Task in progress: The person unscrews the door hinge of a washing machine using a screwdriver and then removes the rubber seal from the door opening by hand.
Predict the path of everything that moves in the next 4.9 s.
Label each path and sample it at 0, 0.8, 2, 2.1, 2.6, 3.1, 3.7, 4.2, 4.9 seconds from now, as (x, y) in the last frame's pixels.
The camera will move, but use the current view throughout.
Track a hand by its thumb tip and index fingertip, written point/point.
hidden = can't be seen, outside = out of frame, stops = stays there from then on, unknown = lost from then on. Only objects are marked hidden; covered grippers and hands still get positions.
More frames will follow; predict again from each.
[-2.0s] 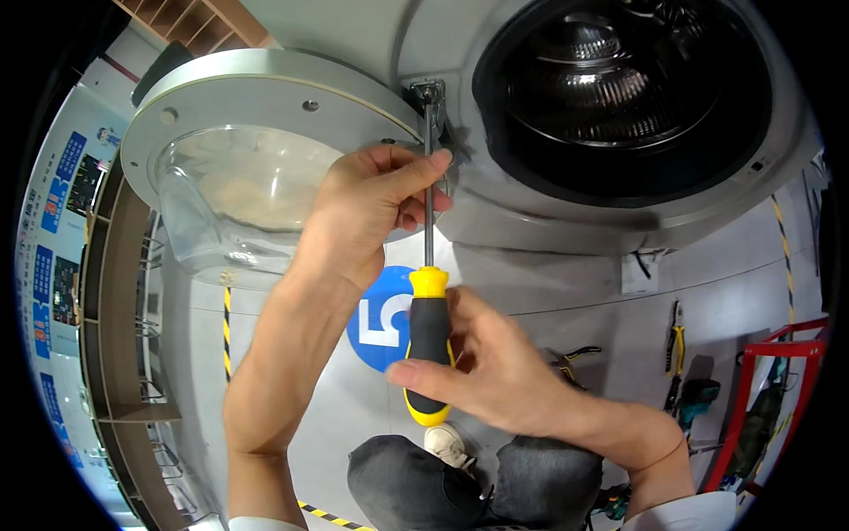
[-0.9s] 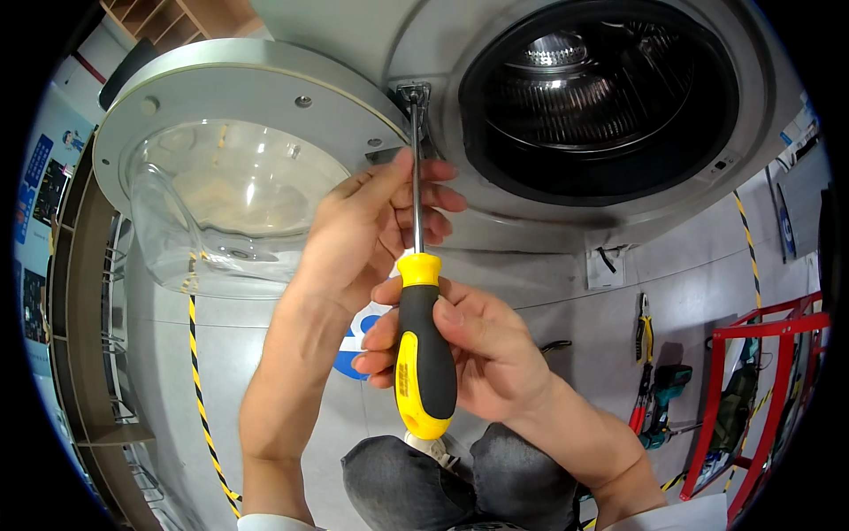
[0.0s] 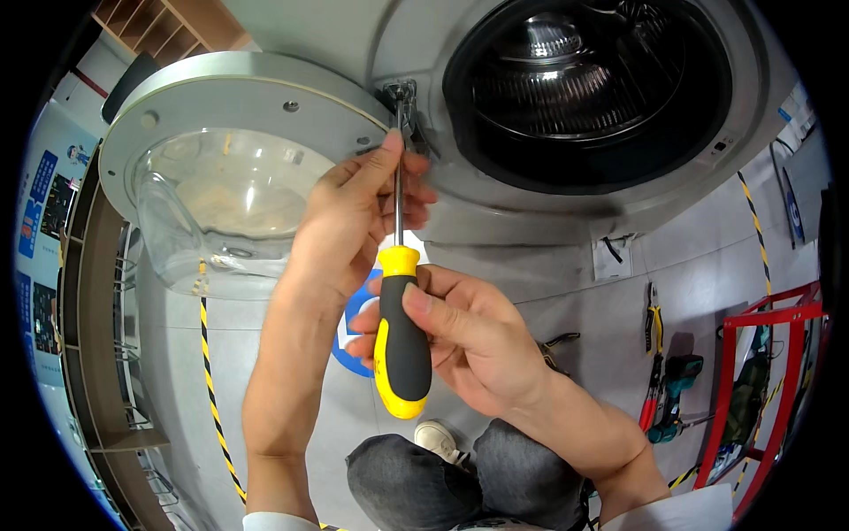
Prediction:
yellow and black screwdriver: (399, 285) (409, 279) (388, 281) (383, 282) (390, 290) (392, 294) (388, 295) (382, 307) (348, 408)
left hand: (409, 140)/(411, 174) (409, 146)/(414, 174) (335, 329)/(374, 324) (336, 337)/(390, 337) (383, 355)/(424, 351) (393, 331)/(437, 342) (352, 296)/(418, 318) (404, 302)/(429, 321) (364, 416)/(361, 421)
right hand: (412, 291)/(375, 290) (402, 308)/(400, 288) (380, 281)/(371, 286) (383, 279)/(366, 284) (391, 277)/(381, 285) (402, 259)/(364, 281) (386, 238)/(372, 284) (419, 225)/(381, 262) (472, 100)/(489, 99)

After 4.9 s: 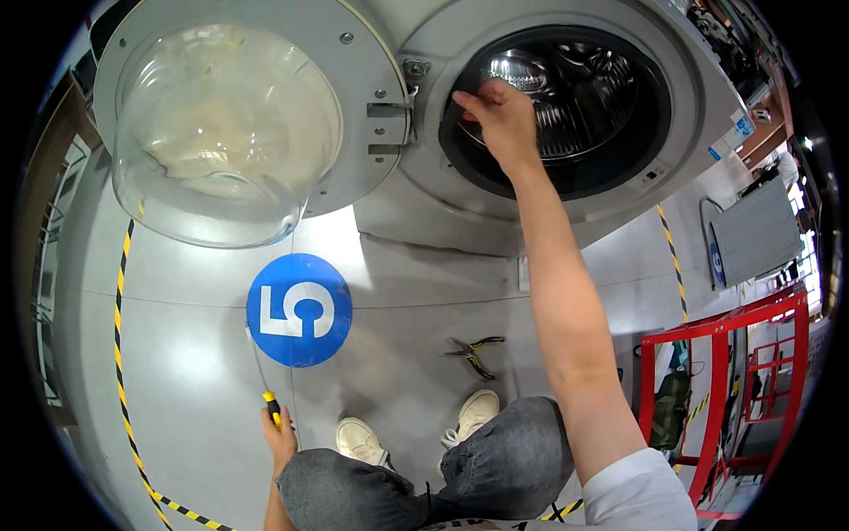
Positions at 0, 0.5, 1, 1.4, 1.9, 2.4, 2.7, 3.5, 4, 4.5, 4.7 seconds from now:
dark rubber door seal ring: (554, 113) (549, 113) (535, 110) (547, 110) (546, 110) (546, 107) (543, 110) (547, 109) stops
left hand: (284, 408)/(280, 413) (275, 415)/(265, 415) (427, 257)/(423, 232) (476, 122)/(448, 98) (465, 123)/(455, 112) (461, 114)/(460, 111) (460, 119)/(455, 114) (451, 114)/(442, 107) (463, 114)/(445, 99) (462, 129)/(444, 110) (453, 131)/(442, 108)
right hand: (459, 98)/(472, 102) (447, 124)/(463, 124) (470, 110)/(486, 105) (486, 75)/(467, 61) (492, 71)/(473, 62) (488, 66)/(473, 59) (482, 65)/(473, 60) (498, 86)/(509, 86) (471, 77)/(474, 89) (461, 105)/(461, 106) (458, 102)/(460, 105)

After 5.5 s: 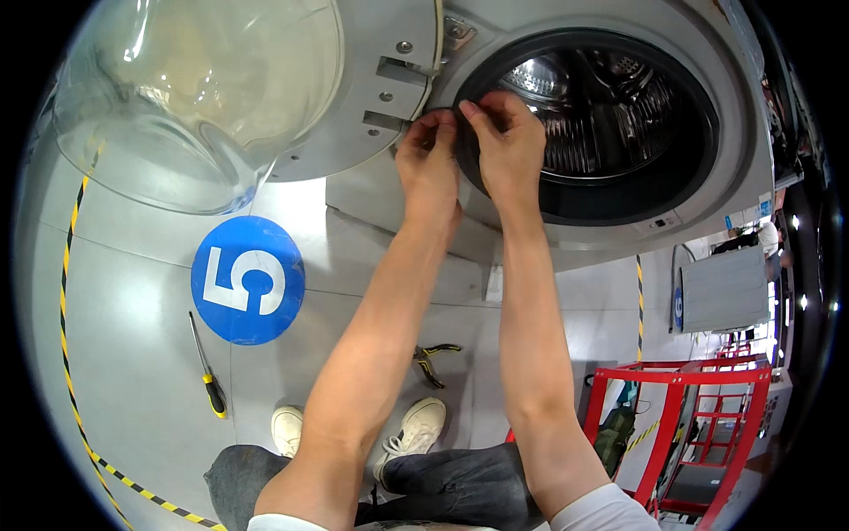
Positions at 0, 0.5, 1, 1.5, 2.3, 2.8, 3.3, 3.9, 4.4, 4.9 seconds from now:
left hand: (447, 117)/(450, 116) (450, 116)/(455, 118) (457, 107)/(459, 103) (457, 103)/(456, 97) (449, 123)/(455, 126) (439, 120)/(441, 125) (447, 141)/(448, 140) (444, 149)/(443, 144) (449, 150)/(444, 145) (448, 157)/(450, 151)
right hand: (467, 105)/(480, 107) (469, 106)/(485, 108) (477, 101)/(489, 105) (475, 102)/(490, 102) (467, 112)/(484, 116) (458, 119)/(475, 125) (461, 140)/(476, 141) (460, 147)/(477, 148) (469, 154)/(482, 149) (471, 159)/(483, 156)

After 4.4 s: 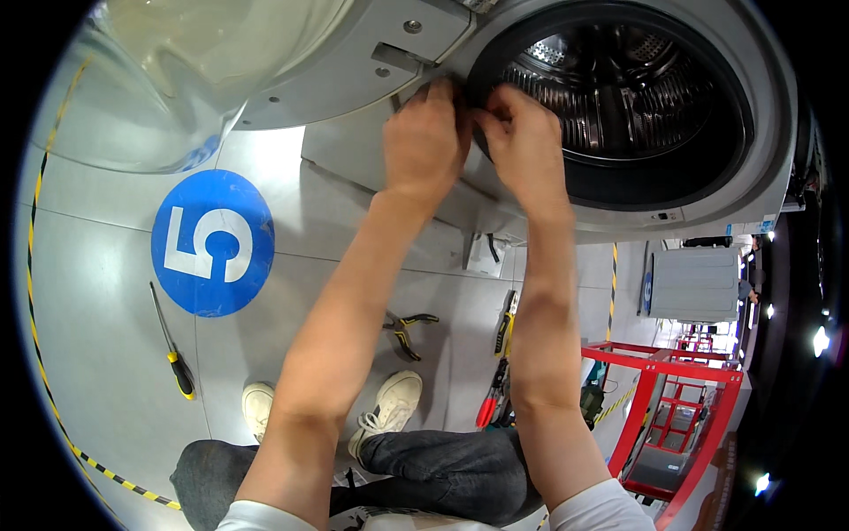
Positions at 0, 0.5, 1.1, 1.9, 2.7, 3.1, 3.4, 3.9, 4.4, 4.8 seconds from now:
dark rubber door seal ring: (608, 106) (608, 107) (608, 107) (611, 102) (632, 107) (619, 109) (617, 109) (616, 109) (632, 110) (637, 115)
left hand: (459, 105)/(454, 98) (455, 113)/(457, 106) (453, 115)/(453, 113) (455, 86)/(453, 77) (487, 60)/(491, 41) (473, 39)/(470, 36) (465, 43)/(464, 34) (474, 45)/(462, 32) (523, 30)/(521, 5) (582, 27)/outside
right hand: (481, 112)/(497, 109) (482, 118)/(496, 116) (480, 118)/(494, 110) (481, 89)/(495, 90) (503, 53)/(502, 53) (500, 54)/(502, 44) (504, 59)/(502, 52) (500, 56)/(504, 57) (495, 40)/(520, 46) (504, 33)/(524, 35)

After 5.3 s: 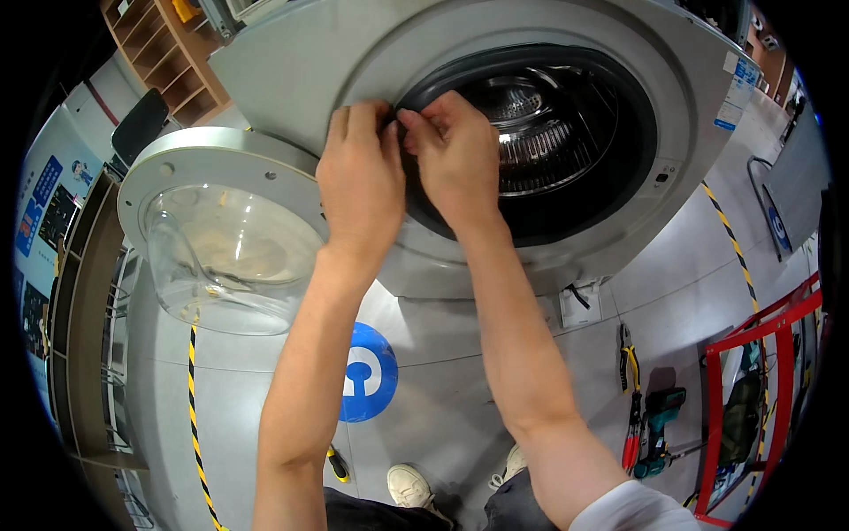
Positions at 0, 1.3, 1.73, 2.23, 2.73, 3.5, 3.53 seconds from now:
dark rubber door seal ring: (525, 145) (557, 108) (550, 102) (542, 109) (529, 113) stops
left hand: (390, 125)/(388, 116) (489, 88)/(490, 59) (499, 94)/(500, 70) (495, 97)/(500, 66) (508, 78)/(507, 66) (503, 86)/(501, 82) (503, 86)/(501, 80)
right hand: (411, 116)/(425, 124) (564, 86)/(542, 87) (583, 109)/(587, 95) (571, 76)/(567, 65) (574, 66)/(573, 63) (572, 71)/(575, 64) unknown

